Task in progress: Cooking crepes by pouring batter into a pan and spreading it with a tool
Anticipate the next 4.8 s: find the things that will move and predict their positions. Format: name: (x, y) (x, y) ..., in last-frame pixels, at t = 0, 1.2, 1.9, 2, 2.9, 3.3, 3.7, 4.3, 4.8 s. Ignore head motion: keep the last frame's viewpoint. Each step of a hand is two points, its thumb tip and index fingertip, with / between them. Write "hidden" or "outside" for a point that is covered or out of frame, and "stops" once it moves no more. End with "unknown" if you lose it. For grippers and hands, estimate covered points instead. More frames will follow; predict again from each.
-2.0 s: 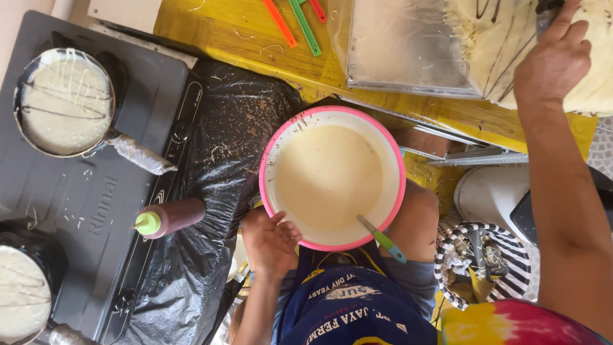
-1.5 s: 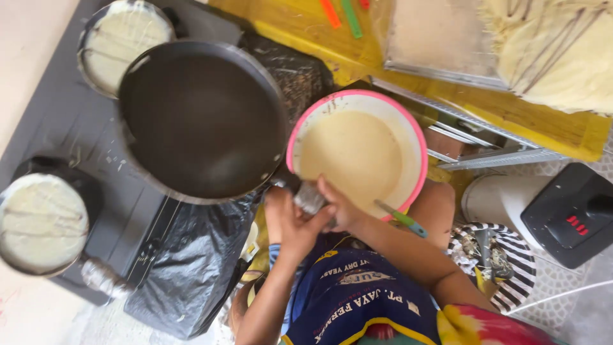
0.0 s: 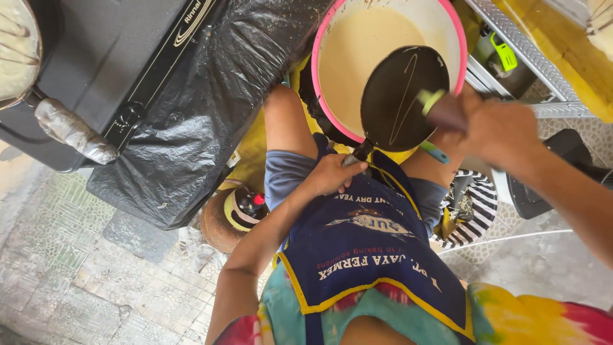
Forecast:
black crepe pan with wrapped handle: (404, 99) (135, 73) (370, 64) (376, 61) (371, 37) (399, 17) (416, 83) (441, 80) (399, 46)
chocolate squeeze bottle with green cap: (458, 117) outside (240, 3) stops
ladle with green handle: (428, 148) hidden (459, 108) (476, 110) (481, 62) (466, 97) (466, 90) (479, 88) (482, 92)
left hand: (367, 165)/(355, 176) (248, 193)/(248, 191) (329, 132)/(309, 133) (329, 124)/(305, 123) (337, 113)/(340, 130) (375, 114)/(370, 129) (385, 133)/(367, 148) (383, 152)/(368, 161) (360, 130)/(340, 136)
right hand: (444, 146)/(463, 113) (254, 46)/outside (491, 132)/(487, 129) (514, 135)/(512, 123) (509, 114)/(522, 82) (512, 145)/(509, 114) (486, 137)/(500, 111) (498, 144)/(513, 115) (496, 149)/(509, 122)

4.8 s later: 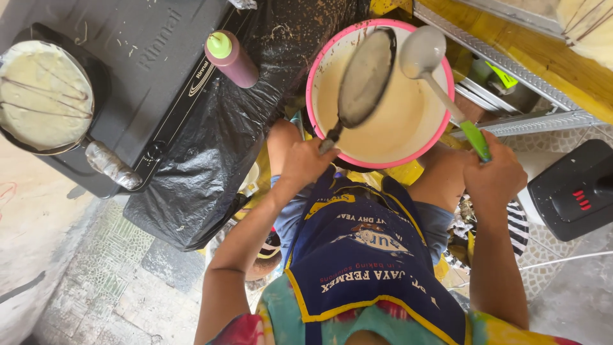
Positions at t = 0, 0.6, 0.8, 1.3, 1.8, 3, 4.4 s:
black crepe pan with wrapped handle: (366, 77) (382, 97) (379, 95) (370, 92) (319, 71) (50, 103) (50, 103)
black crepe pan with wrapped handle: (43, 97) (43, 97) (43, 97) (43, 97) (31, 117) outside outside
ladle with green handle: (452, 107) (410, 153) (405, 154) hidden hidden (417, 159) (417, 159)
left hand: (340, 151)/(324, 157) (319, 152)/(315, 153) (320, 149)/(316, 152) (329, 152)/(324, 162) (266, 145)/(269, 160) (218, 187)/(249, 188) (334, 139)/(329, 128)
right hand: (475, 158)/(483, 132) (421, 164)/(416, 156) (417, 164)/(413, 155) (273, 174)/(267, 160) (68, 163)/(81, 169) (594, 27)/outside outside

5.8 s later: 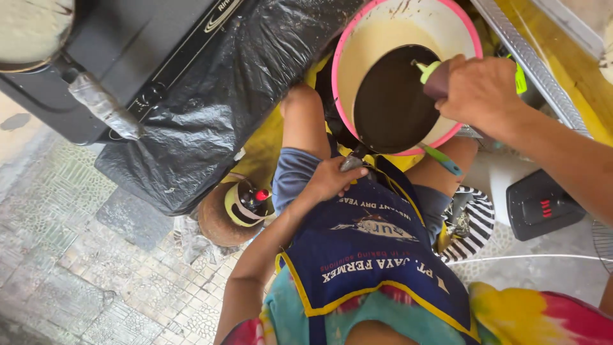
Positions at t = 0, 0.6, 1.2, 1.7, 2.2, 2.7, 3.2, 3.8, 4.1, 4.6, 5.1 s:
black crepe pan with wrapped handle: (397, 100) (386, 83) (219, 62) (382, 78) (390, 61) (386, 39) (392, 24) (436, 91) (444, 84) (455, 87) (425, 83)
chocolate squeeze bottle with green cap: (455, 82) (482, 97) (361, 46) (261, 4) stops
ladle with green handle: (434, 154) (434, 154) (435, 144) (436, 134) (484, 129) (478, 87) (477, 91) (464, 100) (500, 106) (477, 101) (433, 141)
left hand: (365, 170)/(356, 175) (355, 167)/(347, 172) (284, 186)/(277, 191) (342, 148)/(321, 151) (341, 115)/(317, 108) (356, 97)/(341, 115) (373, 125)/(372, 134) (391, 143)/(375, 153) (389, 152)/(372, 158) (393, 153)/(379, 160) (337, 133)/(332, 121)
right hand: (431, 114)/(456, 88) (449, 92)/(485, 74) (296, 30)/outside (451, 144)/(449, 150) (521, 157)/(519, 135) (515, 137)/(517, 103) (521, 145)/(520, 117) (487, 150)/(500, 125) (512, 165)/(532, 135) (494, 150)/(512, 125) (448, 159)/(442, 148)

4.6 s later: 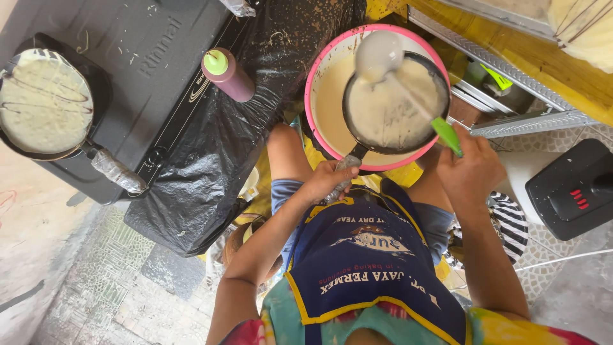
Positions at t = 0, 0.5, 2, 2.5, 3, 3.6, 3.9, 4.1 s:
black crepe pan with wrapped handle: (396, 103) (376, 103) (306, 0) outside outside stops
ladle with green handle: (423, 109) (412, 152) (409, 162) stops
left hand: (357, 169)/(350, 178) (307, 161)/(301, 152) (301, 87)/(302, 101) outside (301, 76)/(330, 84) (330, 124)/(341, 129) (359, 116)/(360, 112) (390, 113)/(369, 80)
right hand: (452, 149)/(458, 123) (428, 165)/(422, 156) outside (485, 37)/(454, 33) (600, 34)/outside outside (605, 4)/outside (419, 64)/(392, 75)

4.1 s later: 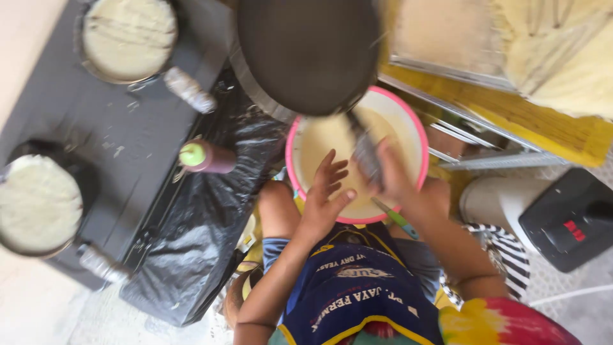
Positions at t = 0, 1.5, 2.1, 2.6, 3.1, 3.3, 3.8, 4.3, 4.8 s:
black crepe pan with wrapped handle: (308, 48) (350, 195) (193, 187) (162, 191) (271, 100) (330, 105) (497, 238) (481, 215) (299, 164)
chocolate squeeze bottle with green cap: (207, 157) (405, 213) (292, 139) (247, 144) (206, 150) stops
green plastic spatula: outside outside outside outside (387, 30) (404, 45) (535, 291) (512, 262) (369, 55)
left hand: (356, 192)/(335, 158) (328, 255)/(323, 267) (237, 283)/(246, 297) (220, 273)/(236, 277) (292, 186)/(297, 211) (328, 194)/(328, 210) (437, 278)/(422, 287) (413, 270)/(404, 282) (301, 251)/(305, 249)
right hand: (378, 143)/(356, 152) (383, 229)/(405, 203) (281, 156)/(293, 123) (299, 66)/(294, 62) unknown

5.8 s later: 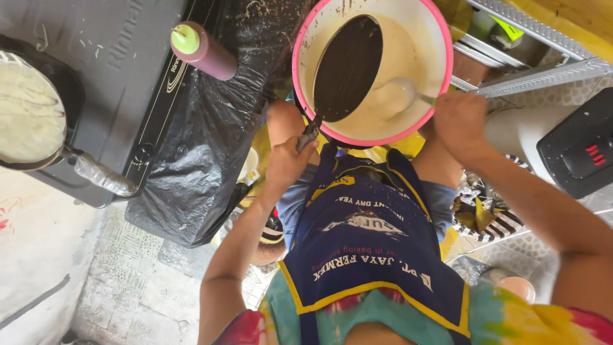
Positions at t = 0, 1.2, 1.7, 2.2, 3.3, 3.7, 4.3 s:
black crepe pan with wrapped handle: (21, 110) (21, 110) (21, 110) (21, 110) (21, 110) (21, 110) (34, 141)
black crepe pan with wrapped handle: (348, 68) (332, 39) (388, 82) (401, 76) (361, 80) (359, 74) (304, 39)
ladle with green handle: (428, 99) (417, 61) (437, 86) (465, 88) (400, 132) (395, 138) hidden
left hand: (317, 144)/(301, 150) (331, 129)/(338, 142) (359, 124)/(351, 144) (359, 151)/(349, 161) (314, 134)/(301, 135) (310, 137)/(305, 138) (277, 144)/(279, 151)
right hand: (452, 108)/(449, 109) (483, 109)/(467, 71) (469, 133)/(476, 102) (493, 138)/(501, 109) (412, 146)/(411, 131) (396, 140)/(406, 125) (47, 194)/(69, 196)

